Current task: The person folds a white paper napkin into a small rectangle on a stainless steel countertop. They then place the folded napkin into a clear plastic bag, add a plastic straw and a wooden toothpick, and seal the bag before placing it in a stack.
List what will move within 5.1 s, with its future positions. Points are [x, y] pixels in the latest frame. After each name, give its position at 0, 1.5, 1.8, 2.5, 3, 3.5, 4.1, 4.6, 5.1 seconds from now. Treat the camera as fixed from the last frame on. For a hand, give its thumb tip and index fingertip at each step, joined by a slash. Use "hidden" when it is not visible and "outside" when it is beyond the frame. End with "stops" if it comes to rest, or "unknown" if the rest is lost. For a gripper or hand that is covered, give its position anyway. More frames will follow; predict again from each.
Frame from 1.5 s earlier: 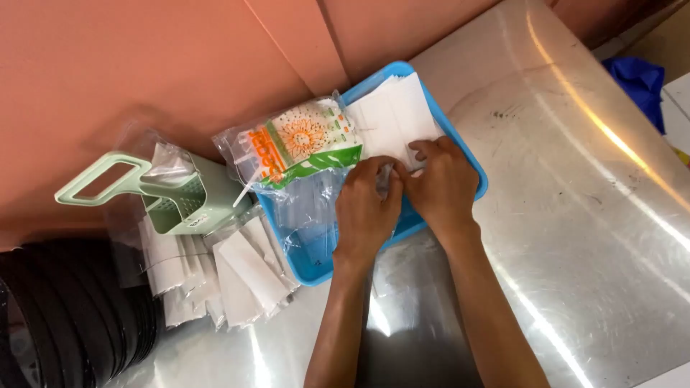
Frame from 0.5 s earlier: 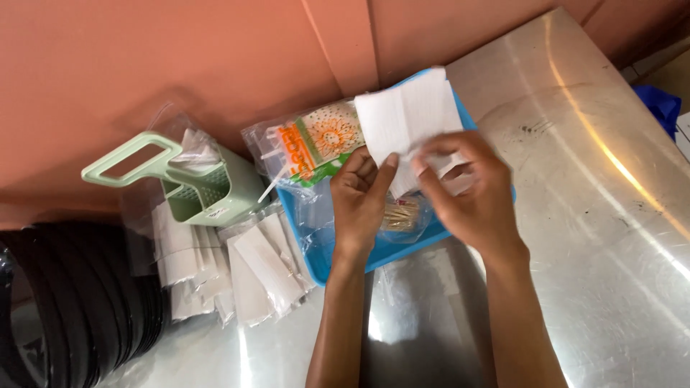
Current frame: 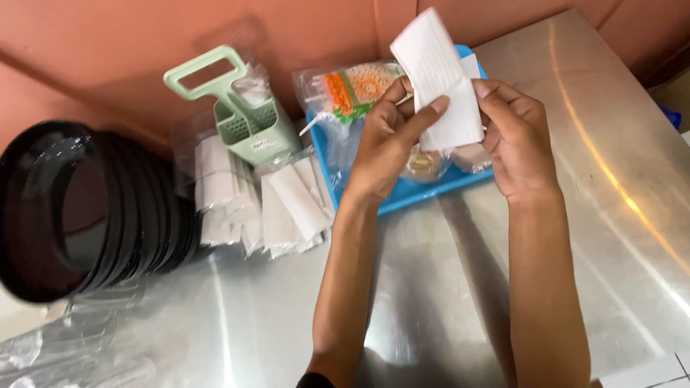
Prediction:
white paper napkin: [442, 84] [406, 309] [415, 307] [398, 338] [379, 335] [404, 324] [398, 327] [397, 324] [381, 329]
left hand: [444, 102]/[437, 87] [416, 374]/[388, 326] [372, 335]/[379, 316] [344, 368]/[318, 374] [393, 355]/[372, 314] [394, 353]/[370, 314] [360, 355]/[329, 312] [354, 349]/[319, 311] [344, 365]/[297, 329]
right hand: [477, 85]/[465, 89] [403, 329]/[411, 324] [408, 318]/[413, 318] [455, 327]/[457, 303] [381, 361]/[385, 325] [425, 342]/[436, 307] [448, 320]/[466, 281] [446, 301]/[470, 260] [439, 322]/[447, 290]

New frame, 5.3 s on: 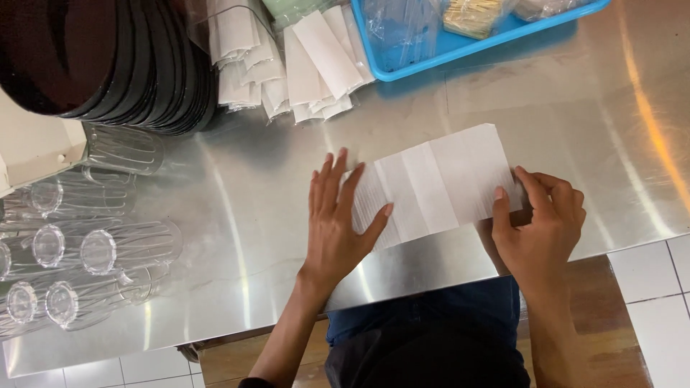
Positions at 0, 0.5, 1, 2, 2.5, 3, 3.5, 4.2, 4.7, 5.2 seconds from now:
white paper napkin: [424, 190] [425, 184] [426, 181] [404, 191] stops
left hand: [392, 206]/[364, 166] [457, 191]/[457, 143] [458, 191]/[471, 152] [452, 182]/[449, 142] [462, 195]/[456, 137] [466, 207]/[452, 151] [466, 209]/[455, 143] [466, 216]/[454, 138] [453, 185]/[448, 141] [453, 210]/[445, 136]
right hand: [496, 192]/[516, 171] [502, 182]/[507, 180] [509, 181]/[533, 168] [444, 215]/[454, 196] [465, 201]/[478, 182] [478, 196]/[489, 173] [464, 209]/[456, 181] [472, 211]/[463, 186] [471, 202]/[485, 159] [475, 207]/[477, 167]

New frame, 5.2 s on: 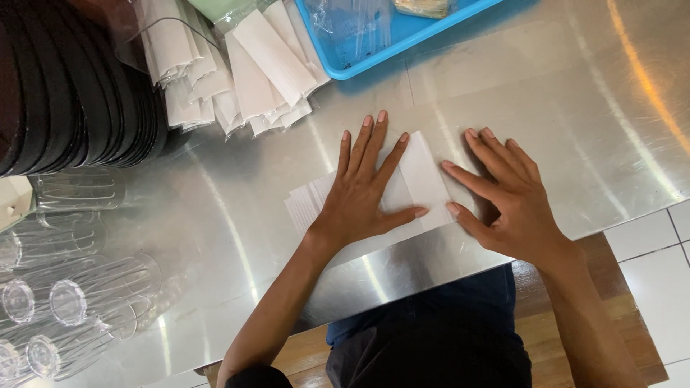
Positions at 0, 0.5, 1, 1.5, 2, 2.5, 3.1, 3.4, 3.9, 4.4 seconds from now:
white paper napkin: [374, 198] [371, 197] [373, 199] [375, 201] [383, 216] [379, 211] [383, 212] [384, 207] [382, 209] [379, 210]
left hand: [428, 210]/[409, 134] [428, 212]/[405, 135] [428, 214]/[405, 135] [428, 214]/[406, 135] [419, 184]/[456, 184] [413, 192]/[437, 196] [421, 172]/[429, 130] [395, 214]/[387, 180] [390, 196]/[377, 167] [379, 187]/[361, 170]
right hand: [449, 206]/[445, 165] [431, 172]/[411, 140] [443, 200]/[419, 159] [470, 245]/[454, 220] [468, 200]/[466, 192] [473, 201]/[484, 179] [438, 196]/[447, 190] [430, 199]/[433, 195] [414, 221]/[411, 198] [403, 242]/[405, 202]

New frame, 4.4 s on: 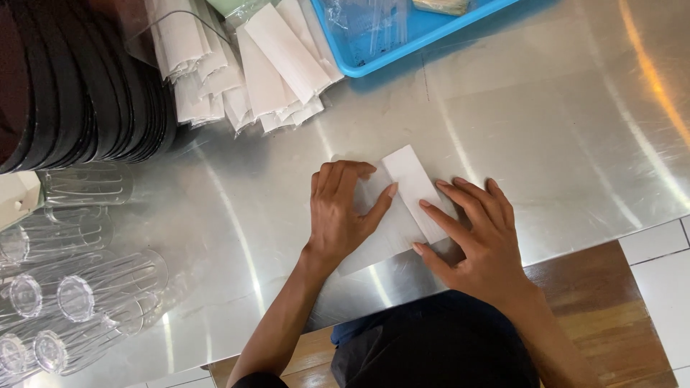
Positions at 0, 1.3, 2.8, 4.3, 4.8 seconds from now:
white paper napkin: [392, 211] [402, 214] [408, 213] [413, 196] [413, 193]
left hand: [393, 187]/[375, 170] [407, 179]/[392, 168] [419, 182]/[396, 163] [461, 193]/[454, 129] [464, 196]/[465, 140]
right hand: [416, 244]/[420, 204] [432, 233]/[433, 193] [437, 211]/[440, 182] [477, 205]/[463, 181] [484, 202]/[466, 176]

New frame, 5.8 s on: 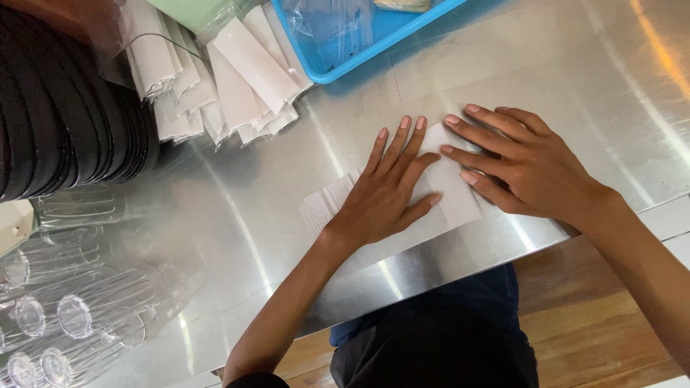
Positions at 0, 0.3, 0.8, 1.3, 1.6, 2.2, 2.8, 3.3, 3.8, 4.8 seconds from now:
white paper napkin: [396, 196] [397, 197] [393, 203] [392, 202] [391, 201] [389, 201] [388, 199] [395, 214] [397, 217] [405, 221]
left hand: [440, 193]/[441, 157] [442, 194]/[446, 143] [453, 171]/[444, 138] [482, 209]/[450, 131] [482, 210]/[449, 131] [482, 213]/[435, 127] [484, 210]/[440, 127] [444, 178]/[480, 159] [446, 173]/[459, 184] [439, 161]/[453, 158]
right hand: [464, 172]/[441, 148] [476, 208]/[456, 183] [495, 234]/[475, 212] [498, 203]/[489, 198] [459, 149]/[489, 118] [440, 128]/[480, 99] [466, 193]/[492, 147] [480, 214]/[501, 171] [483, 213]/[506, 167] [475, 202]/[478, 194]

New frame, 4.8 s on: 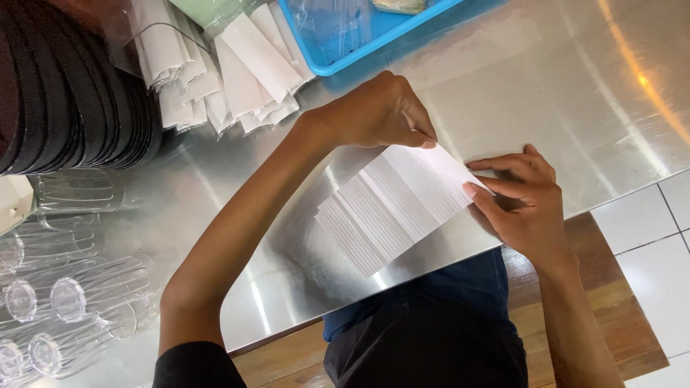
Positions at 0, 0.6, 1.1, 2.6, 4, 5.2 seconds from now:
white paper napkin: [399, 205] [414, 197] [408, 198] [403, 190] [402, 196] [406, 215]
left hand: [431, 146]/[444, 143] [421, 196]/[402, 167] [414, 202]/[405, 158] [444, 208]/[401, 138] [428, 185]/[413, 137] [452, 178]/[455, 178]
right hand: [464, 189]/[467, 181] [476, 195]/[452, 180] [447, 209]/[437, 182] [425, 156]/[442, 130] [453, 204]/[466, 166] [442, 189]/[457, 186]

